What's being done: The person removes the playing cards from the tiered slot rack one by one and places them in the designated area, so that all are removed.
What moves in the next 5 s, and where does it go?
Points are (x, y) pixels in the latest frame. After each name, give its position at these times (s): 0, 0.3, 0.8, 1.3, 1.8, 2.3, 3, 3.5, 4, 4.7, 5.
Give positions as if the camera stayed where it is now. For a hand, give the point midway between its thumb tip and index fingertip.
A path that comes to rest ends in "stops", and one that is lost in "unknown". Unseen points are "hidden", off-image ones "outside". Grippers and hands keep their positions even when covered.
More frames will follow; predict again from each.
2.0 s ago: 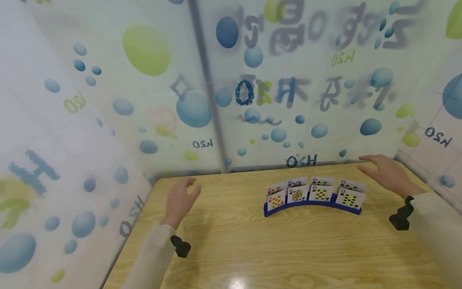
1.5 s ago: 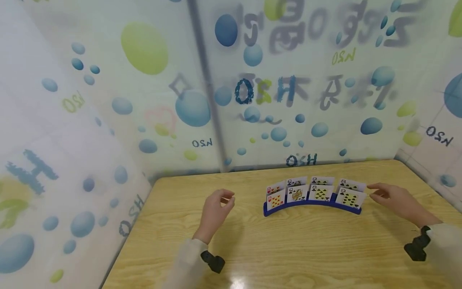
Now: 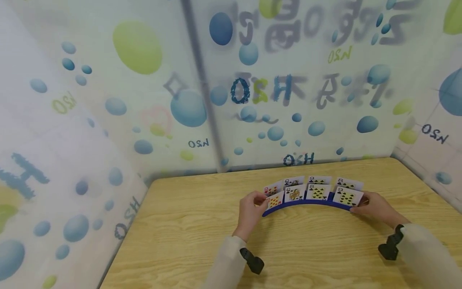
ten of hearts playing card: (274, 201) (272, 202) (264, 202) (244, 198) (217, 197) (189, 198) (171, 209) (166, 214) (169, 216) stops
left hand: (265, 200) (263, 200) (252, 199) (233, 195) (206, 191) (178, 189) (162, 197) (157, 202) (158, 207) (160, 209) (164, 200)

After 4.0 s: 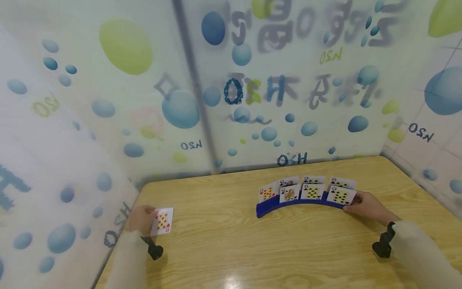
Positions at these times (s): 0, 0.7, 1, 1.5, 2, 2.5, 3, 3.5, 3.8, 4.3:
ten of hearts playing card: (268, 193) (268, 193) (268, 193) (268, 193) (268, 193) (269, 193) (266, 193) (264, 193) (260, 192) (237, 189)
left hand: (150, 212) (152, 214) (156, 204) (206, 189) (247, 191) (260, 191) (257, 191) (254, 189) (250, 188) (226, 183)

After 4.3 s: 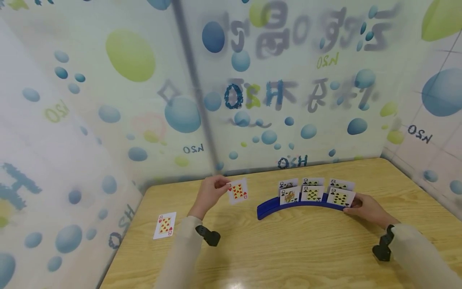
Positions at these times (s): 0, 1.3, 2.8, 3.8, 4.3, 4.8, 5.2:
ten of hearts playing card: (238, 191) (190, 207) (187, 221) stops
left hand: (227, 184) (179, 198) (178, 211) (178, 213) (178, 212) (189, 204) (218, 201)

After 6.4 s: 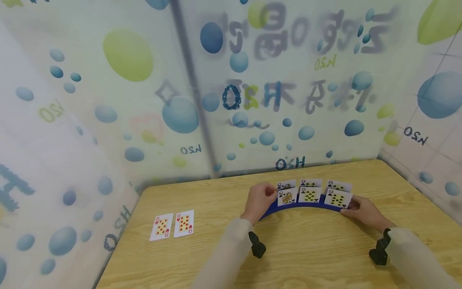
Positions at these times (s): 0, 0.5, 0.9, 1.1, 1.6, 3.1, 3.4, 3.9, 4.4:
queen of spades playing card: (287, 197) (287, 197) (287, 199) (286, 199) (277, 198) (218, 202) (211, 209) (208, 215) (206, 217)
left hand: (274, 192) (277, 192) (279, 195) (278, 195) (268, 193) (207, 193) (200, 199) (197, 205) (197, 208)

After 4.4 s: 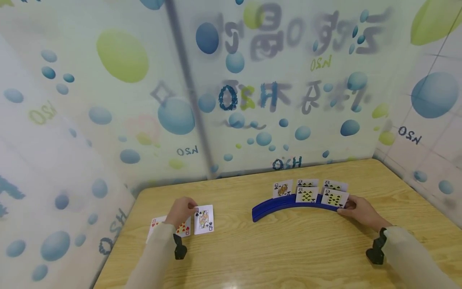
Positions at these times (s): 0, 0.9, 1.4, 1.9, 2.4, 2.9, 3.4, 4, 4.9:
queen of clubs playing card: (282, 189) (282, 189) (282, 189) (282, 189) (282, 189) (282, 189) (282, 189) (279, 189) (260, 185)
left hand: (194, 209) (193, 212) (195, 208) (215, 198) (242, 195) (264, 189) (274, 186) (271, 184) (249, 180)

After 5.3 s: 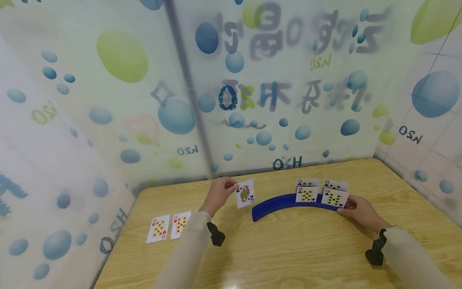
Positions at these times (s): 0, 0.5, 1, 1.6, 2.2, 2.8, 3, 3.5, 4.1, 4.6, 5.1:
queen of clubs playing card: (245, 193) (231, 205) (227, 210) (227, 213) stops
left hand: (234, 185) (221, 196) (217, 200) (216, 203) (215, 207) (216, 205) (221, 202) (246, 196) (277, 193) (291, 188) (295, 189)

